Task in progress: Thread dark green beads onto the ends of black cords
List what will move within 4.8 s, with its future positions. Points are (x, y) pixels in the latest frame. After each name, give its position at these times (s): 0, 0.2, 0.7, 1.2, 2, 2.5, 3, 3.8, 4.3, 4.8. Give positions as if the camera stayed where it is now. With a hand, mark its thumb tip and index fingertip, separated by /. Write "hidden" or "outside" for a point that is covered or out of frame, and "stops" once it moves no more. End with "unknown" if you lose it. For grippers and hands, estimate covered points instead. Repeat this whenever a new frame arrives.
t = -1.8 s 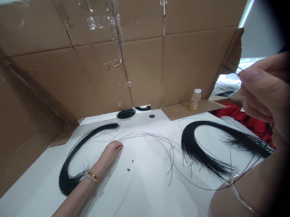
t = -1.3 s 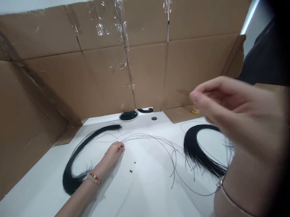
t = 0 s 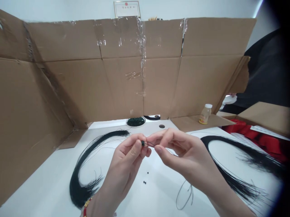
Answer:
black cord: (184, 188) (186, 188) (187, 188) (187, 189) (187, 188) (190, 186) (188, 187) (198, 193) (225, 158) (203, 190)
dark green bead: (143, 142) (144, 143) (144, 143) (146, 144) (147, 144) (149, 142) (153, 142) (156, 147) (157, 144) (156, 147)
left hand: (142, 139)/(146, 144) (143, 138)/(147, 143) (144, 139)/(148, 144) (144, 140)/(149, 145) (146, 140)/(151, 144) (145, 141)/(150, 141) (147, 140)/(149, 137) (143, 139)/(139, 134) unknown
right hand: (153, 148)/(163, 156) (153, 149)/(163, 156) (153, 151)/(164, 158) (153, 151)/(166, 159) (153, 150)/(164, 157) (153, 142)/(160, 151) (153, 143)/(160, 152) (154, 152)/(169, 157) (154, 158)/(170, 153) (154, 157)/(168, 157)

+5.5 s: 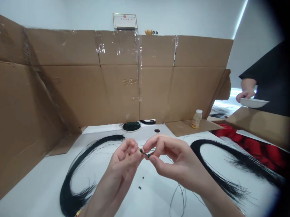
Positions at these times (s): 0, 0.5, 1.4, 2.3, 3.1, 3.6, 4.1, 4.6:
black cord: (179, 190) (179, 193) (178, 196) (178, 194) (177, 189) (177, 188) (186, 191) (200, 188)
dark green bead: (149, 156) (148, 155) (147, 155) (147, 158) (145, 154) (147, 150) hidden hidden
left hand: (143, 148)/(133, 148) (143, 148)/(133, 149) (144, 148)/(131, 151) (145, 150)/(132, 150) (147, 152)/(135, 149) (143, 148)/(143, 151) (148, 158)/(146, 156) (138, 187)/(143, 194)
right hand: (150, 161)/(162, 165) (149, 161)/(161, 166) (148, 159)/(159, 166) (148, 164)/(159, 169) (146, 155)/(155, 161) (145, 155)/(148, 153) (155, 152)/(154, 156) (172, 138)/(173, 143)

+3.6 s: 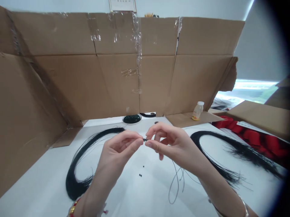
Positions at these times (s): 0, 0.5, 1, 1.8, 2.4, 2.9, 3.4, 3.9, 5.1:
black cord: (177, 176) (185, 178) (200, 176) (199, 172) (187, 174) (181, 168) (173, 172) (172, 172) (189, 163)
dark green bead: (146, 140) hidden hidden hidden hidden hidden (170, 138) (170, 138) hidden
dark green bead: (144, 140) hidden hidden hidden hidden hidden (167, 136) (167, 136) hidden
dark green bead: (140, 175) (140, 175) (140, 174) (139, 154) (146, 130) (143, 132) (145, 136) (146, 137) (143, 133)
dark green bead: (141, 176) (141, 176) (142, 175) (139, 157) (147, 134) (144, 135) (147, 139) (148, 141) (144, 136)
left hand: (143, 138)/(142, 142) (147, 148)/(146, 146) (139, 175)/(144, 181) (141, 154)/(140, 159) (148, 129)/(151, 132) (143, 129)/(145, 135) (146, 133)/(148, 140) (146, 134)/(150, 142) (144, 131)/(143, 134)
right hand: (144, 145)/(148, 143) (155, 143)/(154, 146) (172, 128)/(174, 133) (164, 131)/(169, 134) (155, 135)/(163, 142) (162, 123)/(164, 133) (149, 139)/(150, 140) (150, 138)/(152, 141) (179, 110)/(180, 121)

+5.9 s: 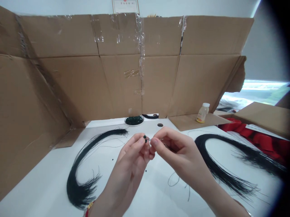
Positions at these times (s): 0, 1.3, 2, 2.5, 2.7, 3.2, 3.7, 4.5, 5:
black cord: (178, 179) (181, 180) (183, 177) (186, 184) (189, 186) (188, 188) (188, 189) (187, 188) (163, 143)
dark green bead: hidden (169, 147) (171, 148) (173, 149) (175, 150) (173, 153) (172, 153) (170, 151) hidden
dark green bead: (145, 137) (148, 140) (153, 140) (155, 144) (157, 146) (167, 152) (167, 152) (165, 150) (165, 144)
dark green bead: (146, 141) (149, 144) (146, 139) (148, 143) (148, 145) (150, 147) (151, 147) (153, 146) (150, 139)
left hand: (145, 136)/(144, 142) (150, 138)/(151, 148) (146, 134)/(148, 139) (147, 137)/(151, 145) (149, 140)/(149, 146) (150, 140)/(152, 148) (152, 140)/(152, 148) (153, 141)/(151, 145) unknown
right hand: (149, 142)/(152, 151) (155, 142)/(161, 156) (154, 139)/(157, 150) (155, 148)/(160, 156) (158, 149)/(162, 156) (155, 153)/(161, 160) (155, 152)/(162, 160) (154, 151)/(158, 157) (152, 146)/(155, 150)

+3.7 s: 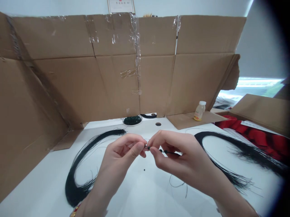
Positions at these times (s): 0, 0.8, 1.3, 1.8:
black cord: (180, 185) (179, 185) (157, 142) (185, 179)
dark green bead: (161, 151) (159, 149) (159, 143) (159, 139)
dark green bead: (145, 146) (147, 145) (144, 139) (145, 139)
right hand: (149, 151)/(156, 159) (149, 150)/(153, 155) (147, 145)/(150, 149) (147, 141)/(149, 145)

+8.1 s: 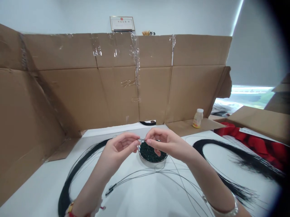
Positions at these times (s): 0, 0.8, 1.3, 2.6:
black cord: (177, 170) (169, 168) (173, 170) (171, 179)
left hand: (140, 140)/(140, 140) (139, 141)/(140, 145) (141, 142)/(140, 138) (140, 143)/(143, 146)
right hand: (144, 144)/(147, 146) (146, 141)/(145, 143) (147, 141)/(152, 146) (147, 150)/(158, 157)

